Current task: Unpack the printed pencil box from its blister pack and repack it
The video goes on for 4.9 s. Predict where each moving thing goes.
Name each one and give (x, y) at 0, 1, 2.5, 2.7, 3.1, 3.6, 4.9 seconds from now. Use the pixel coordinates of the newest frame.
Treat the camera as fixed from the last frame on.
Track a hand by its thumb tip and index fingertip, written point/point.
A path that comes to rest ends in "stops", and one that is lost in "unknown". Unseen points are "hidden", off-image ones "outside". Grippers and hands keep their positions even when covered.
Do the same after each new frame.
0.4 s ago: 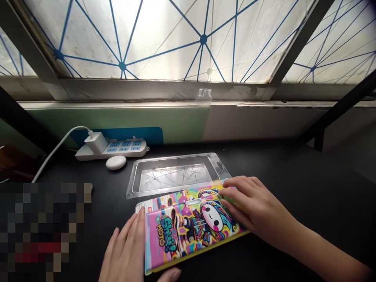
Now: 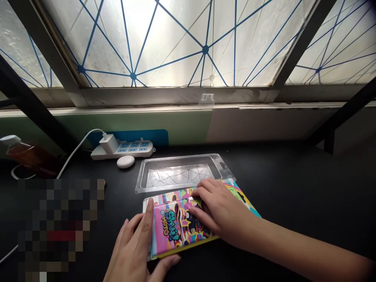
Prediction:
printed pencil box: (194, 222) (200, 227) (182, 168) (182, 170) (183, 173) (180, 173) (175, 178)
printed cardboard backing card: (200, 213) (200, 213) (200, 213) (200, 213) (196, 218) (204, 214) (253, 181)
left hand: (164, 245)/(149, 202) (160, 243)/(150, 204) (156, 175)/(150, 156) (157, 180)/(147, 160) (174, 176)/(168, 161) (202, 171)/(195, 158) (200, 187)/(197, 166)
right hand: (190, 208)/(192, 200) (261, 243)/(247, 228) (213, 172)/(205, 158) (212, 177)/(203, 164) (207, 207)/(198, 195) (199, 231)/(190, 196) (237, 165)/(248, 171)

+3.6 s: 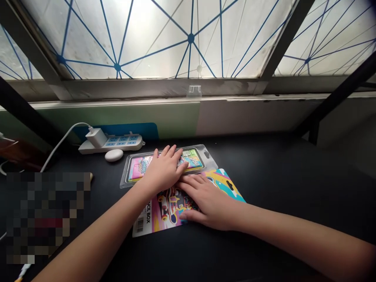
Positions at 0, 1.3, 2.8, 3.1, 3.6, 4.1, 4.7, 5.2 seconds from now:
printed pencil box: (166, 165) (160, 169) (167, 176) (141, 179) hidden hidden (186, 179) (182, 188)
printed cardboard backing card: (188, 202) (236, 172) (215, 166) (192, 175) (180, 175) (183, 175) (193, 190) (189, 203)
clear plastic blister tray: (169, 166) (163, 168) (166, 177) (137, 178) hidden hidden (184, 172) (183, 186)
left hand: (186, 163)/(182, 151) (183, 177)/(183, 158) (126, 167)/(126, 160) (130, 166)/(134, 157) (138, 168)/(132, 158) (140, 165)/(133, 157) (130, 193)/(143, 176) (147, 206)/(142, 173)
right hand: (178, 216)/(174, 186) (222, 156)/(233, 162) (183, 196)/(192, 166) (152, 219)/(163, 173) (200, 176)/(199, 156) (218, 157)/(211, 156) (238, 183)/(235, 182) (217, 207)/(214, 176)

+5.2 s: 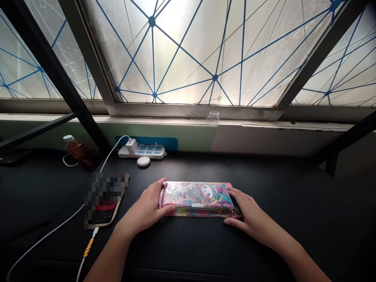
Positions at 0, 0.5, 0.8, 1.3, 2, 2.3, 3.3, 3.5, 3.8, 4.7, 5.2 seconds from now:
printed pencil box: (198, 197) (197, 181) (198, 181) (200, 186) hidden hidden (185, 177) (181, 176) (178, 175) (178, 173) (182, 176)
printed cardboard backing card: (201, 210) (205, 200) (207, 195) (210, 172) (198, 182) (194, 183) (231, 174) (226, 173) (234, 178) (214, 211) (195, 210)
clear plastic blister tray: (200, 196) (206, 187) (207, 184) (210, 182) hidden hidden (189, 177) (185, 175) (183, 173) (181, 173) (187, 175)
left hand: (172, 206)/(168, 181) (179, 195)/(177, 168) (178, 193)/(178, 170) (179, 189)/(171, 162) (166, 193)/(175, 184) (172, 200)/(180, 174) (192, 196)/(192, 170) (193, 189)/(192, 168) (184, 178)/(188, 169) (184, 176)/(186, 167) (184, 179)/(188, 172)
right hand: (226, 218)/(225, 191) (218, 193)/(218, 171) (221, 198)/(222, 170) (230, 183)/(230, 174) (226, 196)/(217, 181) (201, 208)/(197, 179) (203, 194)/(199, 174) (201, 186)/(192, 174) (211, 183)/(200, 177) (186, 229)/(178, 213) (176, 202)/(178, 205)

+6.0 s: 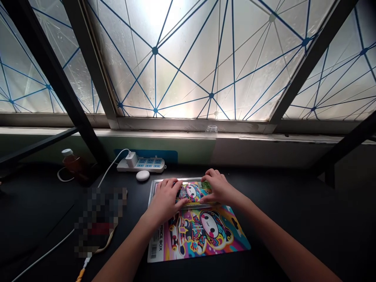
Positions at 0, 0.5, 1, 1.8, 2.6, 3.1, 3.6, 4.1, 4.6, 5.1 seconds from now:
printed pencil box: (189, 193) (191, 193) (195, 237) (196, 223) (198, 230) (200, 225) (200, 217) (200, 224) (199, 215) (196, 180)
left hand: (187, 198)/(184, 182) (170, 198)/(175, 187) (171, 258)/(172, 224) (173, 242)/(154, 200) (175, 238)/(167, 208) (177, 244)/(170, 203) (184, 236)/(167, 193) (173, 229)/(166, 196) (180, 232)/(163, 195) (176, 194)/(171, 171)
right hand: (200, 201)/(202, 183) (207, 201)/(202, 194) (220, 257)/(209, 234) (222, 191)/(219, 190) (216, 218)/(213, 205) (196, 223)/(195, 209) (203, 201)/(195, 202) (231, 246)/(226, 230) (223, 226)/(228, 195) (215, 190)/(219, 168)

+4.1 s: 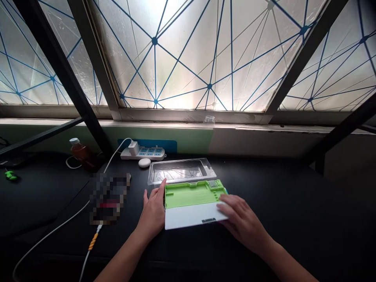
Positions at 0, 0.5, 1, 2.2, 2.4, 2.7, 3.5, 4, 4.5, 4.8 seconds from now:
printed pencil box: (195, 200) (195, 194) (193, 164) (178, 172) (176, 172) (173, 176) (173, 181) (180, 180) (180, 181) hidden
printed cardboard backing card: (197, 206) (197, 206) (197, 206) (193, 204) (195, 215) (220, 195) (238, 180) (216, 183) (223, 183) (207, 185)
clear plastic blister tray: (181, 171) (181, 171) (181, 171) (180, 171) (177, 171) (174, 176) (175, 180) (181, 179) (180, 181) hidden
left hand: (172, 206)/(166, 178) (178, 206)/(163, 176) (175, 176)/(170, 156) (182, 172)/(179, 163) (180, 173)/(176, 164) (180, 177)/(178, 171) (182, 180)/(179, 176) (189, 173)/(186, 164) (162, 159)/(162, 156) (173, 168)/(173, 164)
right hand: (221, 216)/(217, 203) (216, 203)/(221, 178) (209, 173)/(214, 154) (182, 206)/(185, 191) (186, 201)/(193, 197) (208, 179)/(216, 183) (223, 166)/(233, 173) (208, 167)/(214, 176) (221, 176)/(224, 175) (206, 176)/(212, 176)

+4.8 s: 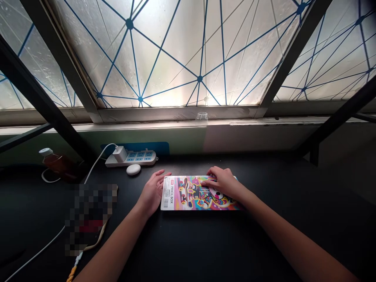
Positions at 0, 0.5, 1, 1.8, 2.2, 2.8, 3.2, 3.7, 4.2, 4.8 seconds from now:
printed pencil box: hidden hidden hidden (186, 179) (189, 188) (191, 187) (190, 184) (192, 184) hidden hidden
printed cardboard backing card: (203, 193) (201, 194) (196, 189) (187, 184) (189, 202) (189, 202) (189, 175) (195, 176) (188, 188) (183, 186)
clear plastic blister tray: hidden hidden hidden (188, 176) (191, 186) (193, 187) (192, 184) (194, 187) (180, 184) (166, 181)
left hand: (165, 175)/(164, 170) (169, 175)/(165, 172) (160, 167)/(164, 173) (153, 167)/(163, 177) (169, 207)/(176, 181) (178, 205)/(176, 174) (178, 198)/(179, 171) (181, 193)/(178, 179) (181, 203)/(184, 182) (186, 205)/(180, 173)
right hand: (201, 180)/(208, 179) (206, 179)/(212, 179) (211, 171)/(218, 173) (212, 182)/(210, 172) (214, 197)/(205, 179) (203, 196)/(202, 174) (204, 192)/(204, 171) (203, 186)/(201, 172) (199, 198)/(188, 189) (191, 217)/(182, 186)

